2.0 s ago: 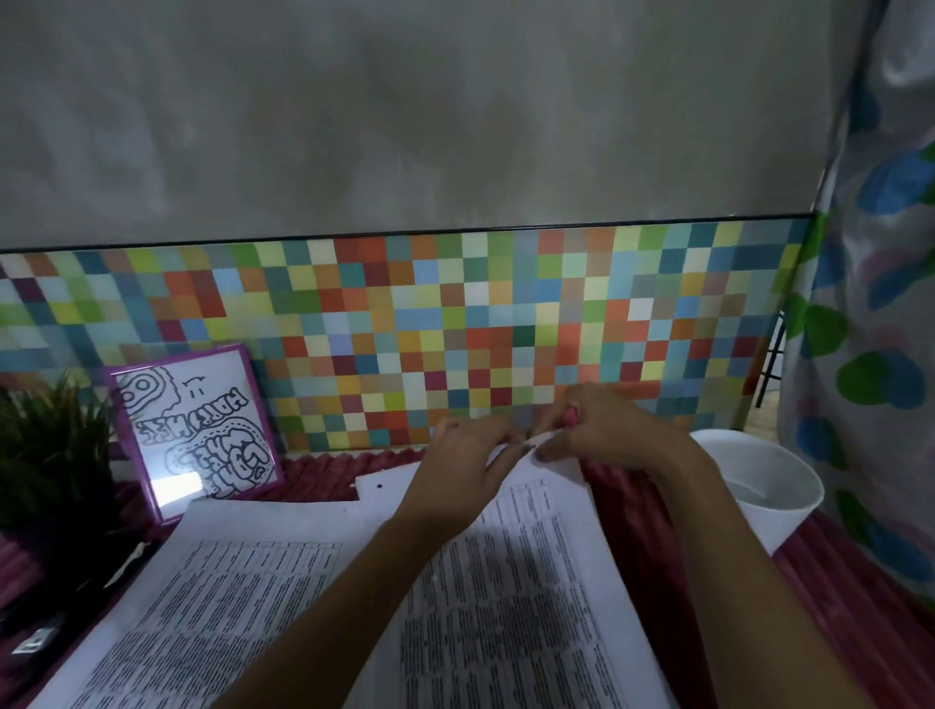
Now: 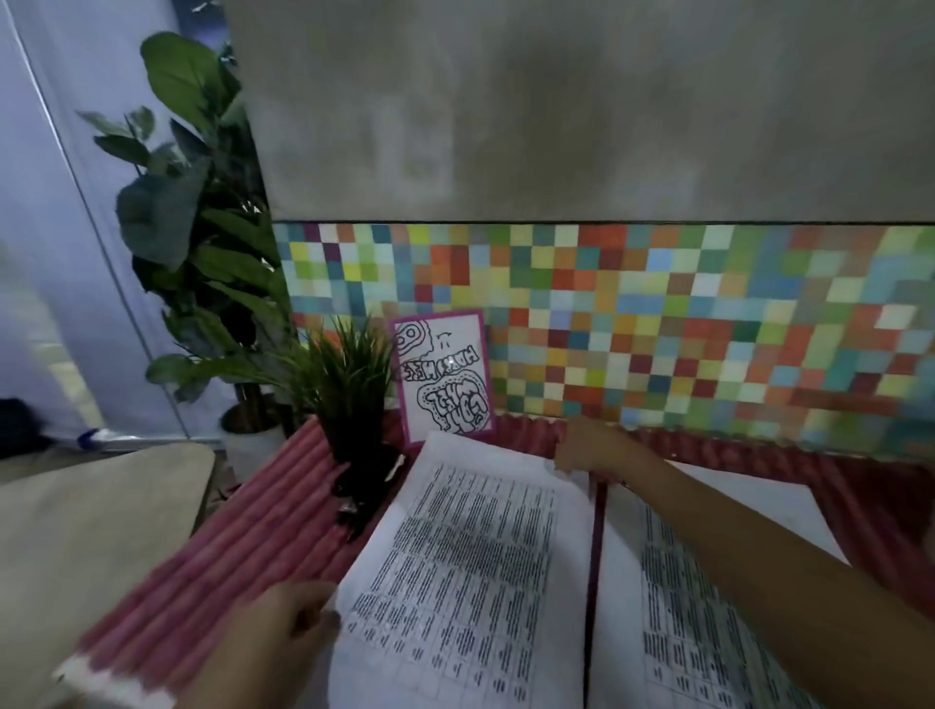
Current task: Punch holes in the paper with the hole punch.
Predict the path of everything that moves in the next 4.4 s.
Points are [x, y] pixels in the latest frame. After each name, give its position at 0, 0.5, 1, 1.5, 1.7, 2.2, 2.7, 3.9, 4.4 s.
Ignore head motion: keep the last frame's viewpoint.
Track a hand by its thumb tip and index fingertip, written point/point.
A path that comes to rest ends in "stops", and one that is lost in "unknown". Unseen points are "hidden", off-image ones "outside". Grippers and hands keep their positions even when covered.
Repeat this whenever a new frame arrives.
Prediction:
pink-handled hole punch: hidden hidden hidden hidden [718, 456] [718, 448] [734, 443] [721, 422] [711, 422]
printed paper sheet: [465, 570] [471, 552] [477, 534] stops
printed paper sheet: [687, 607] [687, 607] [687, 607] [675, 580] [677, 589] [681, 602] [680, 598] [718, 580] [726, 586]

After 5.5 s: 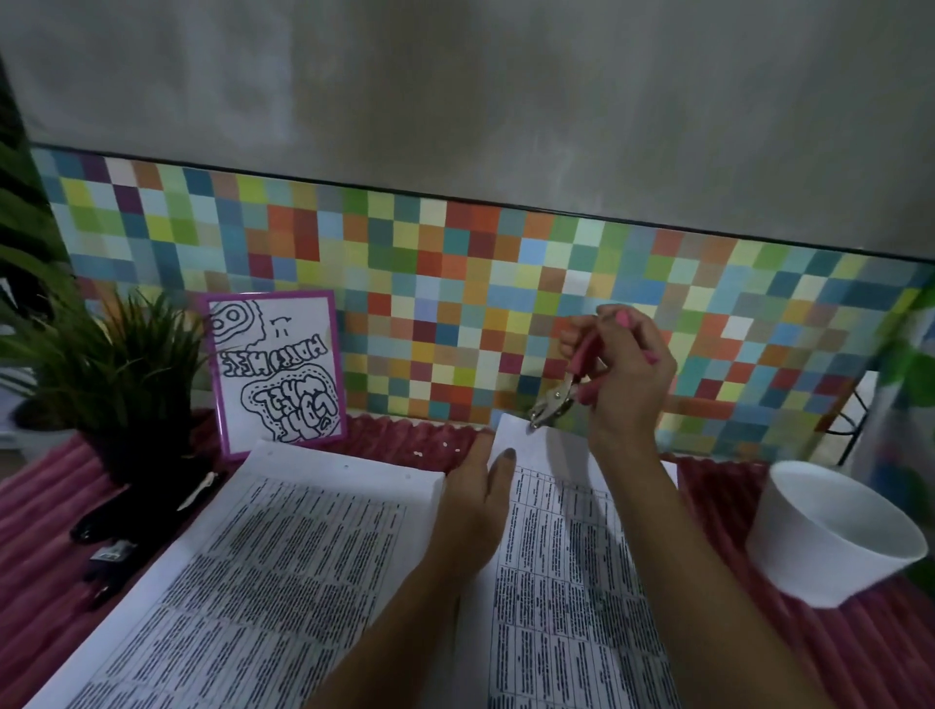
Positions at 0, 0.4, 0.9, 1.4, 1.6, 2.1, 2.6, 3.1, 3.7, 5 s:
pink-handled hole punch: [573, 374] [566, 381] [564, 388] [566, 396] [558, 395] [580, 403] [617, 406] [620, 403] [623, 400] [599, 399]
left hand: [514, 446]/[518, 441] [516, 452]/[531, 448] [518, 450]/[531, 449] [511, 449]/[523, 480] [507, 448]/[518, 476] [496, 442]/[509, 477] [488, 441]/[499, 475] [488, 437]/[497, 472] [495, 439]/[510, 473] [576, 445]/[572, 450]
right hand: [601, 318]/[594, 315] [596, 315]/[581, 316] [600, 316]/[577, 328] [608, 319]/[580, 341] [588, 322]/[567, 331] [588, 341]/[575, 334] [632, 340]/[621, 342] [641, 333]/[626, 332] [650, 329]/[628, 333] [611, 326]/[597, 338]

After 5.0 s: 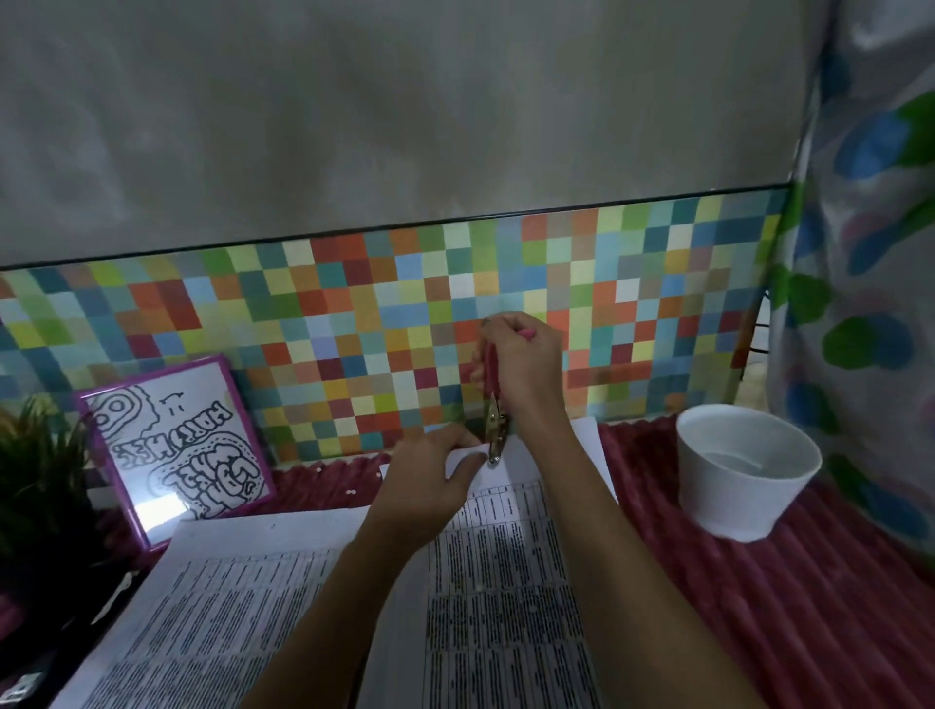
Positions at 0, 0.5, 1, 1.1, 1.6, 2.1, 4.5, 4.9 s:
pink-handled hole punch: [494, 398] [583, 407] [576, 399] [575, 399] [570, 405] [568, 409] [520, 274] [434, 531]
printed paper sheet: [494, 592] [506, 586] [512, 588] [511, 588] [514, 593] [518, 595] [194, 431] outside
left hand: [482, 449]/[483, 454] [474, 456]/[478, 460] [476, 457]/[480, 458] [478, 458]/[483, 458] [495, 463]/[494, 457] [546, 446]/[546, 455] [104, 487]/[114, 463] outside
right hand: [488, 324]/[477, 339] [588, 337]/[574, 336] [591, 328]/[575, 331] [591, 328]/[574, 332] [584, 331]/[565, 353] [589, 327]/[566, 362] [399, 206]/[417, 219] [360, 521]/[364, 513]

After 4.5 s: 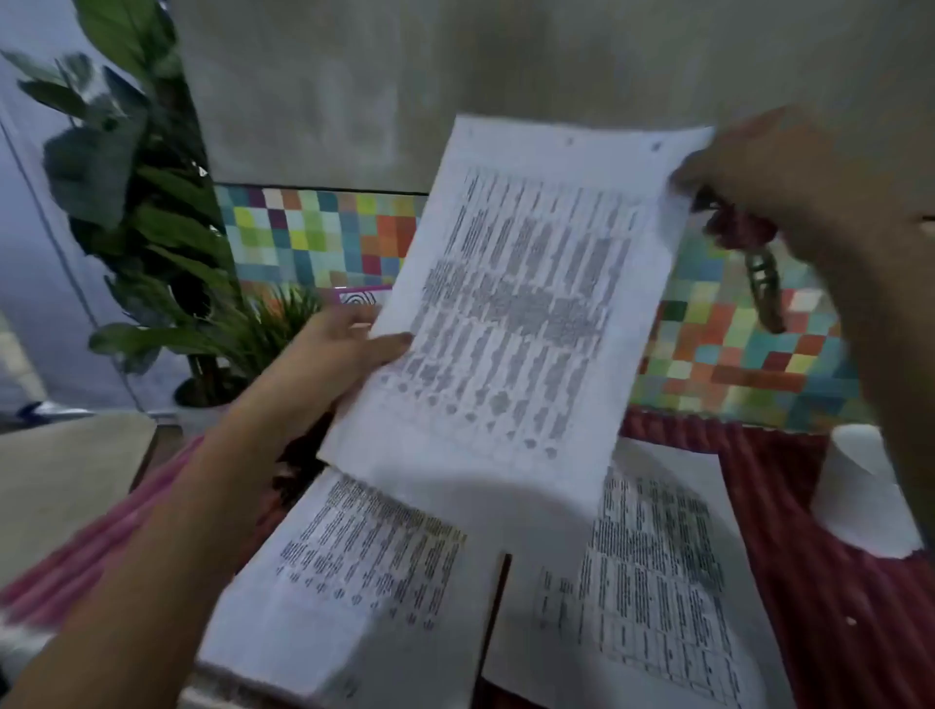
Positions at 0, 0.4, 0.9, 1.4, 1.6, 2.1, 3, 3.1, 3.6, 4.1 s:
pink-handled hole punch: [751, 256] [583, 457] [573, 483] hidden hidden hidden [593, 379] [594, 379] [597, 382] [604, 386]
printed paper sheet: [511, 314] [403, 523] [395, 527] [419, 478] stops
printed paper sheet: [650, 570] [650, 570] [650, 570] [650, 570] [650, 570] [629, 510] [605, 515] stops
left hand: [413, 344]/[408, 333] [311, 526]/[308, 518] [311, 526]/[284, 536] [441, 427]/[437, 404] [554, 440]/[551, 432] [581, 427]/[564, 419] [557, 423]/[552, 437] [557, 424]/[551, 438] [558, 422]/[551, 437] [564, 417]/[560, 440]
right hand: [658, 185]/[672, 198] [523, 433]/[527, 428] [513, 438]/[517, 437] [613, 403]/[616, 415] [628, 449]/[640, 450] [644, 442]/[644, 445] [616, 326]/[608, 322] stops

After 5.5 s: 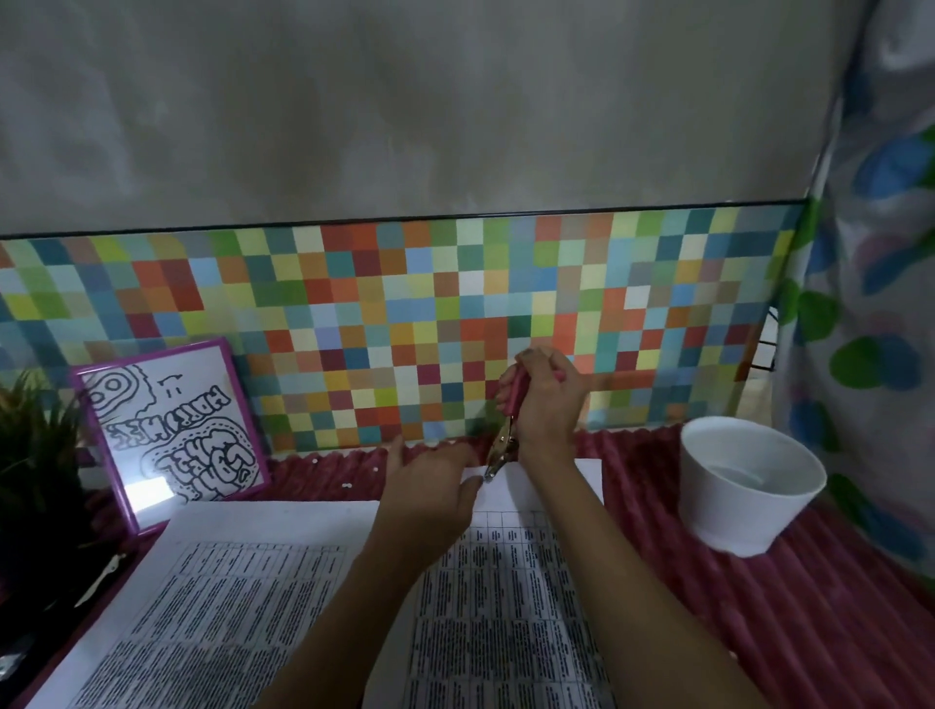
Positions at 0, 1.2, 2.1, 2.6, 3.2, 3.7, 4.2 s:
pink-handled hole punch: [508, 421] [570, 415] [581, 426] [698, 497] [704, 448] [752, 424] [510, 380]
printed paper sheet: [494, 599] [511, 590] [523, 603] [521, 615] [523, 519] [486, 459] [112, 564]
left hand: [480, 468]/[478, 464] [539, 447]/[537, 450] [563, 458]/[553, 468] [548, 451]/[539, 452] [443, 463]/[437, 446] [401, 464]/[382, 527] [21, 486]/[23, 489]
right hand: [525, 354]/[513, 366] [579, 352]/[565, 360] [588, 353]/[583, 334] [580, 382]/[583, 352] [629, 349]/[647, 374] [656, 294]/[686, 326] [390, 330]/[417, 342]

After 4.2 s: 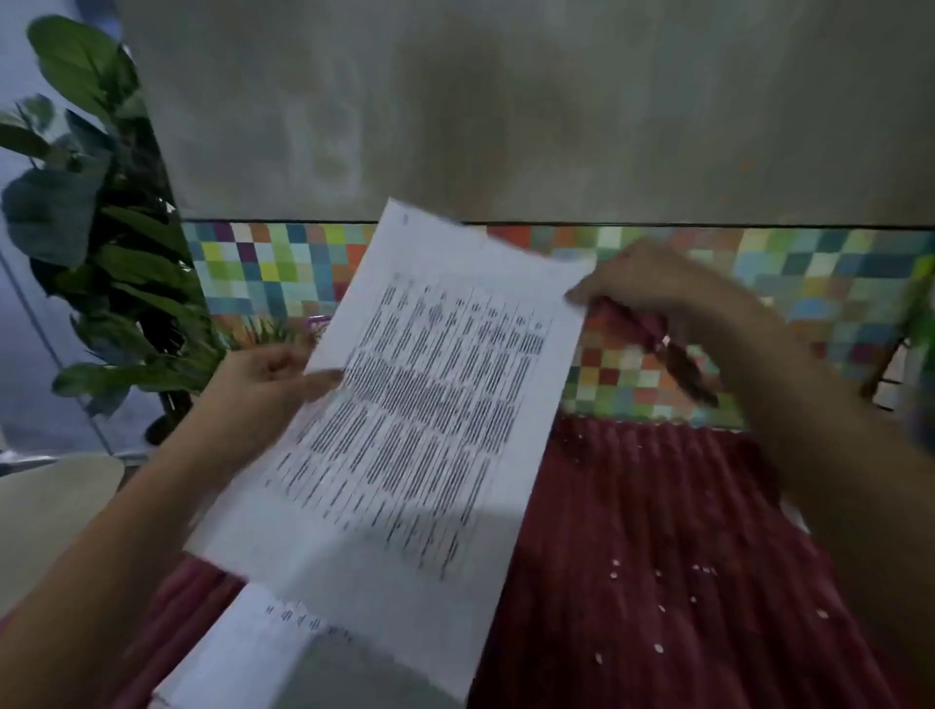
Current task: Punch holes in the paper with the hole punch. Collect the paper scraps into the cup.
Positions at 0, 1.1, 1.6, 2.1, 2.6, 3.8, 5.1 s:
pink-handled hole punch: [665, 348] [624, 536] [524, 581] [558, 578] stops
printed paper sheet: [424, 417] [397, 543] stops
left hand: [343, 375]/[339, 378] [315, 536]/[315, 533] [598, 667]/[607, 616] [622, 658]/[617, 656] [617, 655]/[608, 663] [625, 557]/[616, 566] [861, 448]/[835, 446]
right hand: [568, 305]/[590, 315] [512, 418]/[533, 424] [476, 483]/[541, 470] [664, 647]/[654, 637] [654, 636]/[649, 640] [692, 602]/[686, 609] [881, 464]/[892, 462]

